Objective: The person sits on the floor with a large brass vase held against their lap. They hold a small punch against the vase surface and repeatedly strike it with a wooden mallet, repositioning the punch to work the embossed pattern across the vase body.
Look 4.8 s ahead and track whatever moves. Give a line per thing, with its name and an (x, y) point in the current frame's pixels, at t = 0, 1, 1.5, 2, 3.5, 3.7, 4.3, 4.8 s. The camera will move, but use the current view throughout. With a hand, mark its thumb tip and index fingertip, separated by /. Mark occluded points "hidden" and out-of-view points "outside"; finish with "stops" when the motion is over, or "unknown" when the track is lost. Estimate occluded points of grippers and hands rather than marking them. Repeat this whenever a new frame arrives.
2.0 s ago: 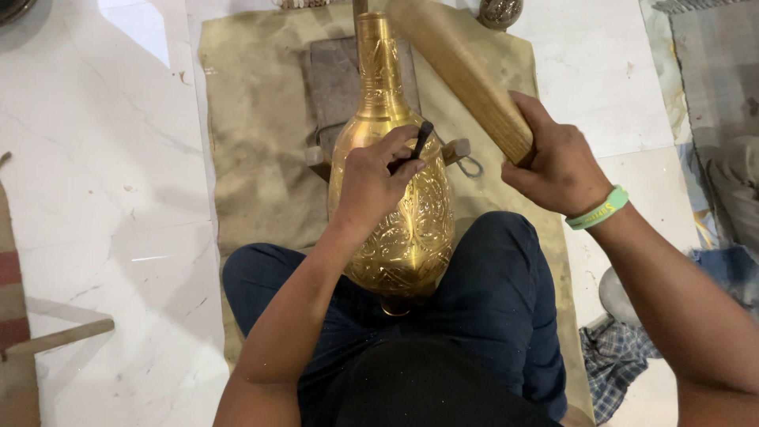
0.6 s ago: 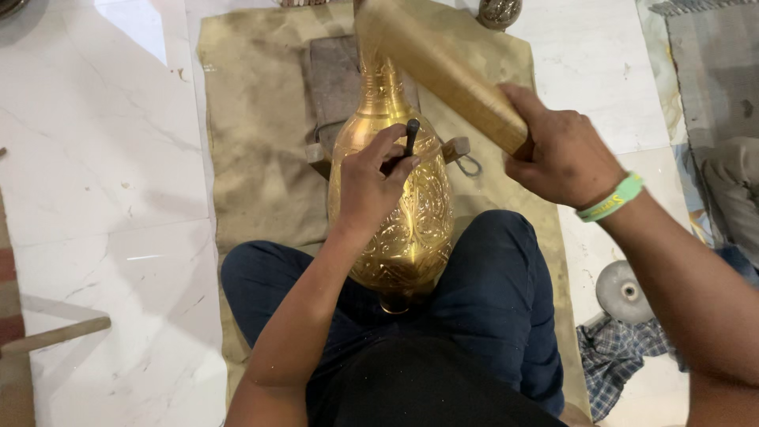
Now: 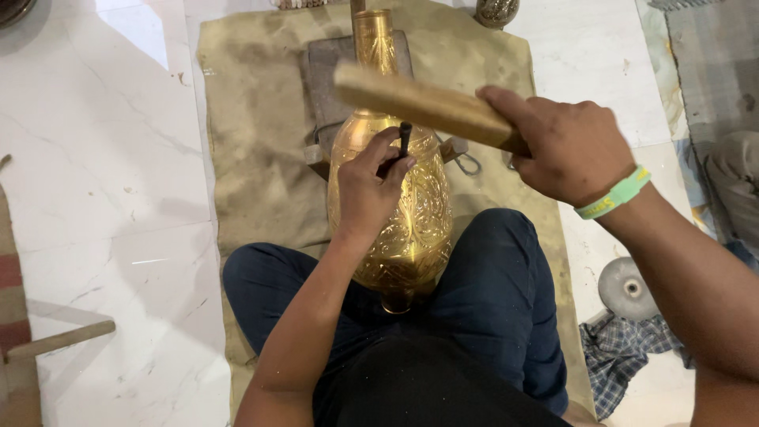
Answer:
small dark metal punch: (403, 142) (398, 155) (396, 154) (392, 148) (393, 158) (393, 159) (403, 146) (406, 149)
wooden mallet stick: (445, 111) (448, 131) (442, 130) (435, 117) (449, 134) (456, 136) (454, 96) (441, 119)
left hand: (416, 157)/(401, 128) (414, 160)/(393, 133) (409, 158)/(395, 142) (407, 158)/(387, 132) (407, 159)/(386, 128) (409, 161)/(385, 132) (414, 163)/(399, 130) (418, 159)/(402, 128)
right hand: (518, 151)/(491, 90) (522, 157)/(479, 105) (520, 155)/(481, 105) (506, 149)/(476, 90) (521, 158)/(480, 104) (527, 161)/(482, 108) (513, 150)/(500, 86) (511, 152)/(481, 98)

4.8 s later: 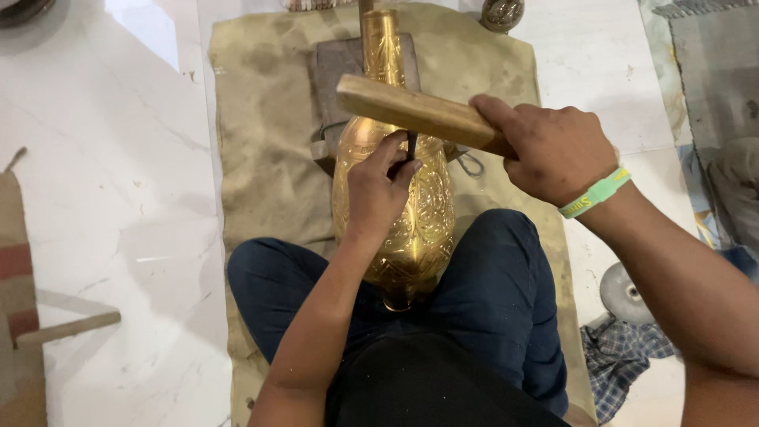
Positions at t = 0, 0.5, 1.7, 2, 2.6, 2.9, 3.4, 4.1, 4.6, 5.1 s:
small dark metal punch: (410, 148) (301, 186) (426, 170) (429, 169) (394, 185) (397, 184) (300, 214) (332, 209) hidden hidden
wooden mallet stick: (445, 120) (529, 140) (556, 181) (556, 153) (476, 151) (485, 160) (555, 243) (551, 322) (546, 307) (546, 307)
left hand: (422, 158)/(407, 127) (324, 178)/(301, 159) (427, 191)/(426, 160) (428, 190)/(429, 159) (410, 189)/(387, 164) (416, 187)/(396, 167) (316, 205)/(295, 189) (344, 195)/(350, 186) (359, 168)/(382, 163) (337, 189)/(345, 173)
right hand: (514, 153)/(484, 100) (507, 197)/(533, 144) (514, 220)/(541, 182) (527, 214)/(535, 162) (515, 188)/(501, 128) (526, 180)/(498, 129) (515, 252)/(536, 233) (527, 308)/(547, 312) (455, 179)/(439, 166) (459, 163)/(431, 163)

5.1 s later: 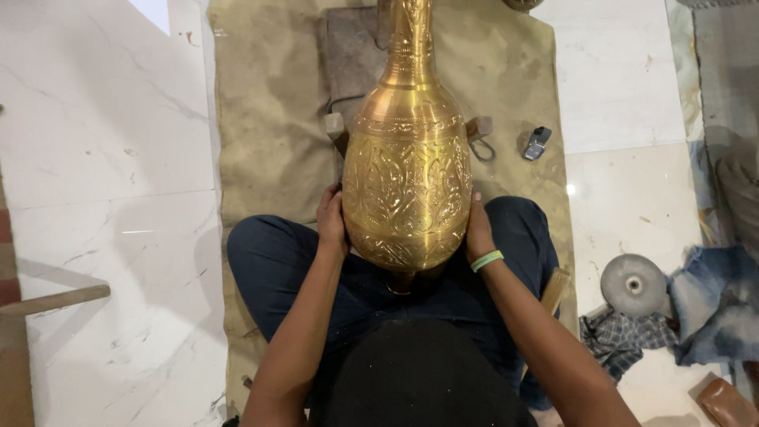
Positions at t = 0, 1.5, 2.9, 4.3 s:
small dark metal punch: hidden (399, 217) (447, 208) (447, 205)
wooden mallet stick: (551, 297) (513, 194) (516, 226) (518, 222)
left hand: (342, 168)/(349, 152) (409, 226)/(403, 206) (436, 216)/(461, 198) (432, 219)/(456, 197)
right hand: (474, 148)/(442, 146) (517, 247)/(524, 193) (489, 271)/(520, 241) (498, 256)/(526, 219)

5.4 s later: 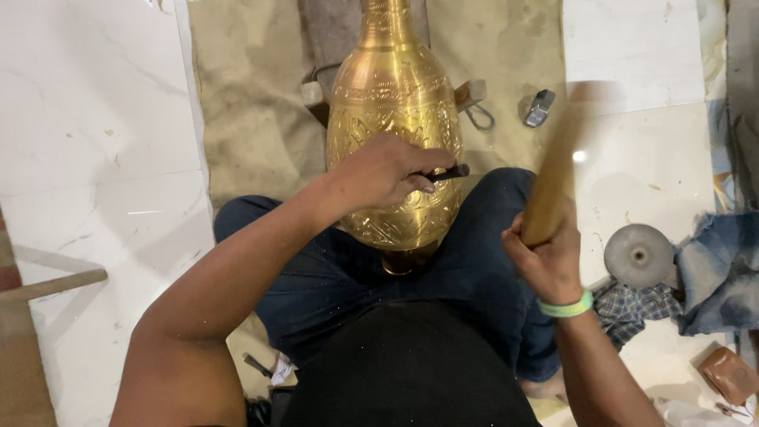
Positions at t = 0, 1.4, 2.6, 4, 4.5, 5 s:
small dark metal punch: (446, 174) (442, 171) (437, 167) (433, 162) (385, 131) (429, 155)
wooden mallet stick: (555, 176) (520, 166) (502, 172) (523, 146) (549, 172) (524, 130)
left hand: (433, 191)/(452, 164) (432, 188)/(447, 160) (433, 182)/(444, 152) (428, 181)/(435, 151) (404, 158)/(396, 134) (430, 174)/(434, 139)
right hand: (502, 231)/(535, 184) (513, 220)/(536, 173) (519, 214)/(536, 160) (521, 206)/(539, 151) (503, 224)/(531, 179) (516, 195)/(542, 152)

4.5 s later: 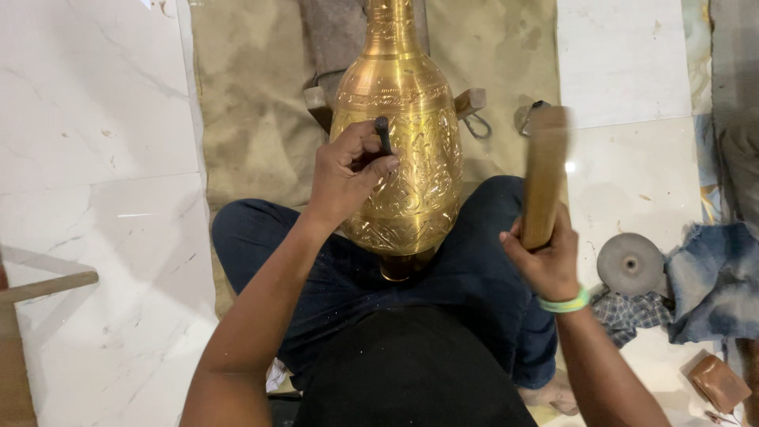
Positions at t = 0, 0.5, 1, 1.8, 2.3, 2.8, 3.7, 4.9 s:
small dark metal punch: (384, 138) (428, 162) (429, 164) (430, 159) (428, 160) (426, 159) (420, 157) (404, 156)
wooden mallet stick: (543, 181) (520, 140) (537, 113) (520, 111) (485, 146) (481, 140) (474, 134) (485, 120)
left hand: (402, 165)/(395, 141) (428, 181)/(433, 146) (426, 184)/(430, 153) (427, 178)/(430, 145) (426, 181)/(426, 157) (427, 177)/(425, 144) (423, 175)/(416, 145) (413, 170)/(398, 148)
right hand: (498, 232)/(526, 188) (511, 203)/(537, 161) (514, 194)/(523, 136) (519, 194)/(534, 126) (525, 193)/(535, 131) (527, 187)/(519, 126) (527, 177)/(518, 113) (556, 170)/(532, 116)

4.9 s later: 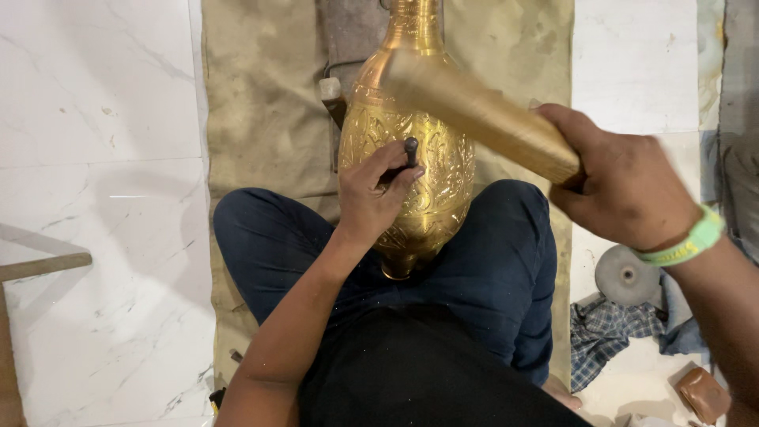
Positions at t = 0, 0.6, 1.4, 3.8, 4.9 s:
small dark metal punch: (412, 154) (408, 155) (405, 164) hidden (396, 172)
wooden mallet stick: (496, 123) (502, 115) (507, 147) (556, 182) (500, 148)
left hand: (420, 169)/(407, 146) (420, 170)/(403, 148) (413, 171)/(398, 147) (415, 374)/(425, 329) (413, 179)/(392, 160)
right hand: (564, 178)/(544, 122) (571, 179)/(549, 112) (546, 170)/(513, 109) (529, 237)/(548, 202) (536, 176)/(515, 119)

